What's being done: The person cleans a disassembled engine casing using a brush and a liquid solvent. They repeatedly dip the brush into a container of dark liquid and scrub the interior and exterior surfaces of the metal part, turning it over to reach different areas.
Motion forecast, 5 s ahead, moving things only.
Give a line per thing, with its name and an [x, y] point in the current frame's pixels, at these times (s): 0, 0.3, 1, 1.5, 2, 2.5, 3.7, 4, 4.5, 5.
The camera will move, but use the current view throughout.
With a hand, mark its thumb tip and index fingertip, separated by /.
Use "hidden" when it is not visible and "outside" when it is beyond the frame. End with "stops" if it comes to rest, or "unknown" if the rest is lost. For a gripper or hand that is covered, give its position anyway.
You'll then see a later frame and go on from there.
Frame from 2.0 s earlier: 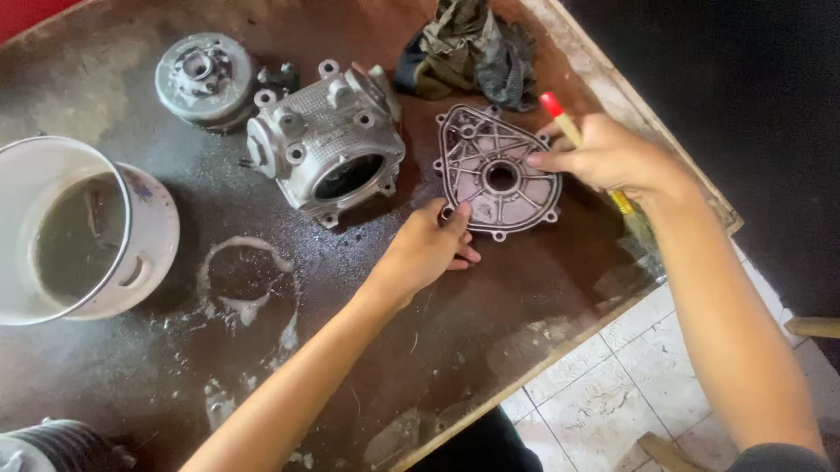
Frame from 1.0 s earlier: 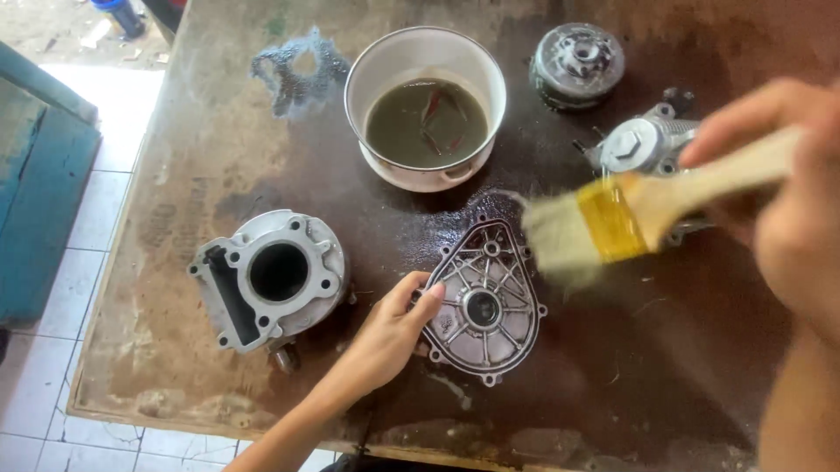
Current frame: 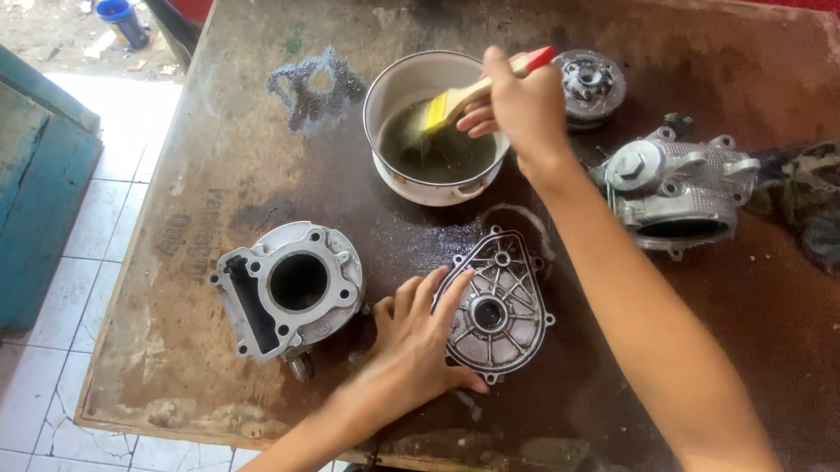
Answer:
ribbed silver engine casing cover: [493, 305] [497, 285] [505, 264] [503, 264] [505, 266] [508, 265] [501, 263] stops
wooden paintbrush with red tip: [475, 93] [578, 155] [568, 282] [573, 266] [551, 303] [597, 265] [601, 290] [597, 289] [610, 266] [609, 286]
left hand: [484, 391]/[466, 270] [498, 372]/[463, 256] [499, 344]/[462, 248] [499, 342]/[457, 238] [496, 338]/[465, 242] [498, 338]/[464, 243] [490, 333]/[489, 316] [491, 338]/[484, 311] [509, 356]/[471, 303] [494, 342]/[480, 294]
right hand: [495, 51]/[481, 88] [627, 111]/[598, 145] [572, 272]/[569, 284] [563, 269]/[564, 276] [565, 282]/[565, 296] [592, 269]/[590, 282] [616, 270]/[610, 290] [617, 268]/[606, 285] [616, 260]/[614, 279] [608, 273]/[605, 287]

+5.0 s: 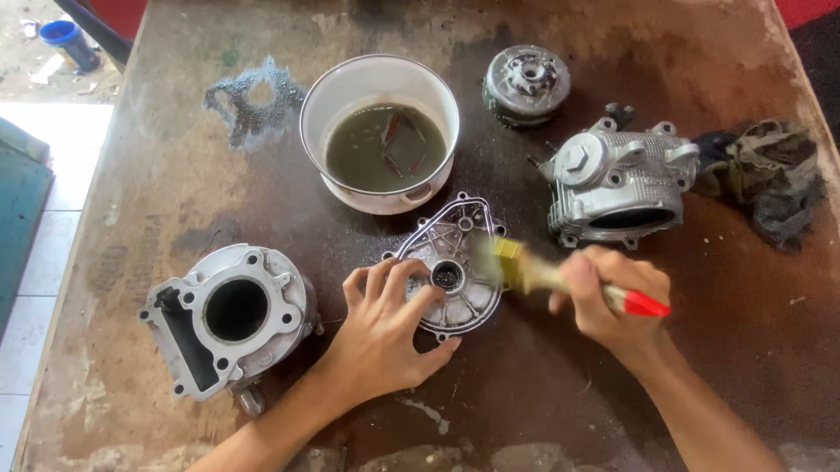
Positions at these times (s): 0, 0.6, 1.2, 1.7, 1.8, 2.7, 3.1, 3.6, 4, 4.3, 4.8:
wooden paintbrush with red tip: [564, 281] [570, 272] [564, 275] [562, 292] [566, 267] [562, 269] [533, 303] [546, 260] [518, 297] [516, 289] [529, 274]
left hand: [454, 348]/[436, 299] [466, 352]/[431, 281] [461, 348]/[437, 279] [461, 349]/[440, 271] [462, 350]/[441, 272] [461, 351]/[443, 272] [464, 356]/[440, 272] [465, 357]/[441, 269] [465, 356]/[439, 270] [465, 356]/[439, 270] [463, 352]/[433, 267]
right hand: [562, 267]/[561, 281] [569, 268]/[568, 290] [564, 266]/[565, 290] [563, 275]/[563, 290] [565, 263]/[566, 280] [563, 268]/[560, 279] [535, 293]/[534, 304] [550, 269]/[540, 274] [520, 290]/[519, 292] [515, 289]/[513, 293] [522, 281]/[524, 290]

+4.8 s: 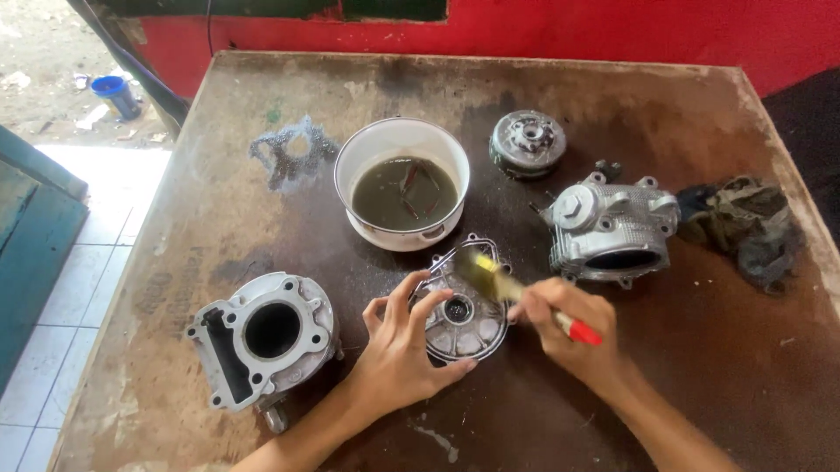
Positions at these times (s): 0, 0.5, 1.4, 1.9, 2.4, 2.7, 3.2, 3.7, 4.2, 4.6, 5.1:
wooden paintbrush with red tip: [528, 299] [527, 314] [516, 321] [525, 332] [572, 299] [568, 306] [588, 305] [543, 354] [552, 322] [548, 335] [554, 321]
left hand: [469, 370]/[442, 289] [472, 370]/[440, 287] [463, 370]/[427, 276] [465, 365]/[435, 279] [464, 362]/[442, 287] stops
right hand: [521, 304]/[523, 313] [526, 311]/[523, 318] [515, 317]/[512, 320] [536, 308]/[532, 321] [570, 297]/[563, 306] [569, 294]/[563, 311] [585, 295]/[575, 309] [552, 333]/[559, 353] [548, 311]/[554, 331] [560, 310]/[554, 325] [551, 314]/[557, 325]

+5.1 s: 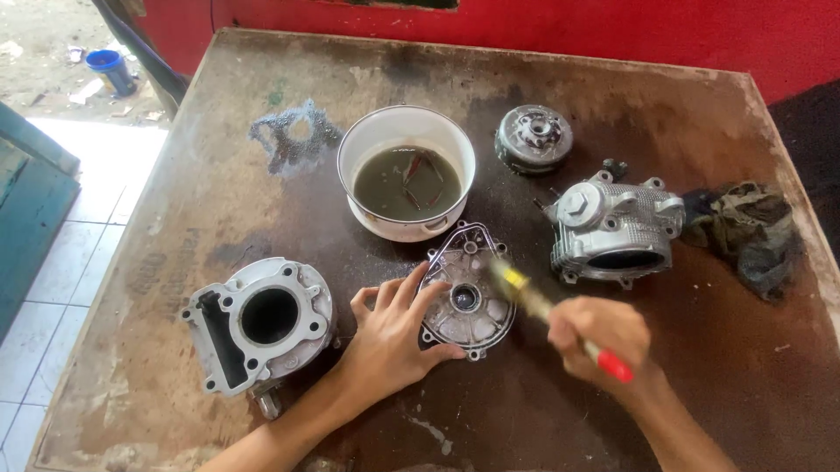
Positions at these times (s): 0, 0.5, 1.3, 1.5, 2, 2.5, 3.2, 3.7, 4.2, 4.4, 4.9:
wooden paintbrush with red tip: [555, 319] [574, 300] [536, 331] [553, 305] [546, 304] [535, 332] [546, 308] [529, 334] [545, 289] [532, 299] [503, 318]
left hand: [464, 357]/[443, 286] [464, 358]/[442, 282] [465, 356]/[443, 281] [466, 357]/[442, 277] [463, 358]/[438, 274] [464, 360]/[439, 274] [468, 360]/[441, 272] stops
right hand: [553, 311]/[557, 323] [569, 294]/[565, 311] [552, 311]/[542, 320] [552, 302]/[550, 314] [541, 306]/[540, 320] [541, 316]/[536, 328] [543, 305]/[538, 315] [543, 317]/[538, 329] [543, 296]/[541, 306] [530, 301]/[528, 310] [503, 308]/[500, 310]

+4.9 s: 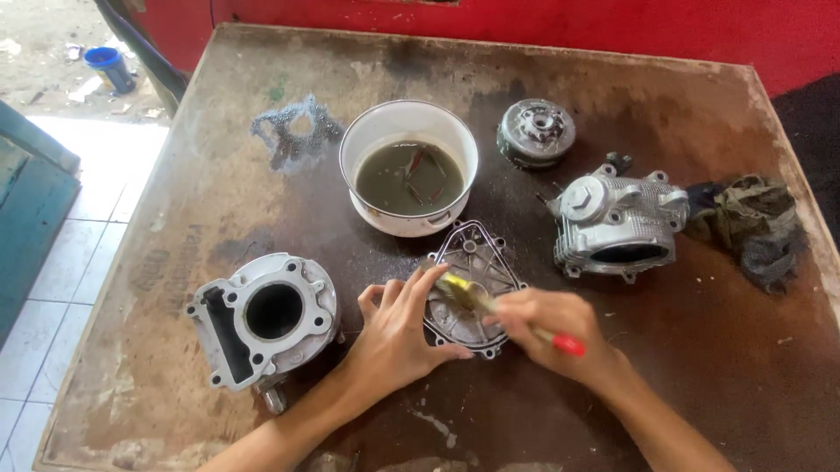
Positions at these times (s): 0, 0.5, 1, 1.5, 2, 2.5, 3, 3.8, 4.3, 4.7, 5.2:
wooden paintbrush with red tip: [507, 313] [529, 300] [562, 305] [569, 328] [546, 317] [546, 294] [564, 280] [555, 287] [548, 307] [573, 286] [488, 160]
left hand: [469, 363]/[441, 262] [471, 369]/[440, 265] [472, 365]/[443, 265] [469, 361]/[445, 267] [466, 357]/[480, 335] [483, 361]/[491, 329] [432, 345]/[488, 357] [481, 375]/[494, 333] [458, 360]/[479, 325] [472, 362]/[474, 309] [470, 358]/[473, 307]
right hand: [506, 304]/[504, 306] [530, 301]/[529, 300] [556, 299]/[556, 319] [569, 305]/[569, 327] [555, 294]/[553, 306] [550, 282]/[545, 289] [566, 275]/[558, 282] [547, 287]/[545, 293] [563, 287]/[558, 298] [574, 278]/[567, 289] [486, 114]/[485, 147]

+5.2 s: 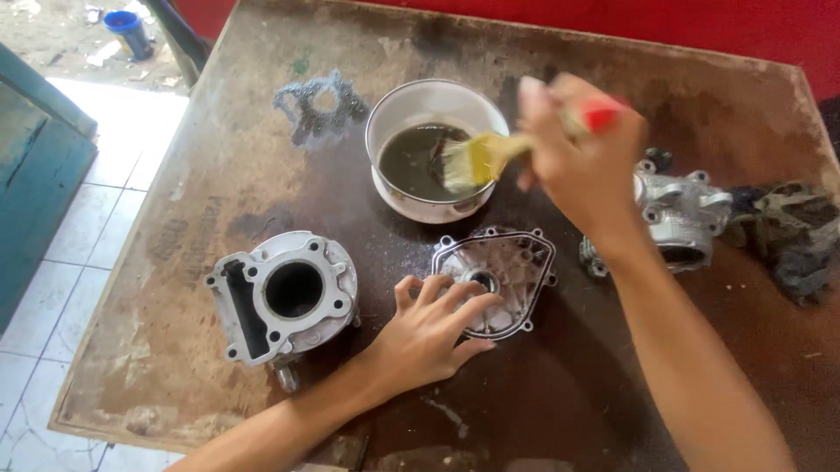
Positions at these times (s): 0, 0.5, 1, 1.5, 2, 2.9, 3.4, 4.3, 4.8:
wooden paintbrush with red tip: [525, 144] [462, 105] [617, 282] [598, 317] [581, 353] [581, 317] [602, 291] [604, 283] [568, 340]
left hand: [488, 349]/[495, 297] [484, 345]/[491, 297] [486, 342]/[484, 285] [488, 344]/[480, 278] [487, 342]/[479, 275] [486, 342]/[475, 282] stops
right hand: [527, 94]/[522, 130] [469, 62]/[461, 89] [634, 265]/[620, 282] [602, 307]/[595, 322] [596, 328]/[596, 349] [593, 306]/[590, 317] [606, 291]/[604, 305] [606, 290]/[602, 304] [573, 343]/[571, 350]

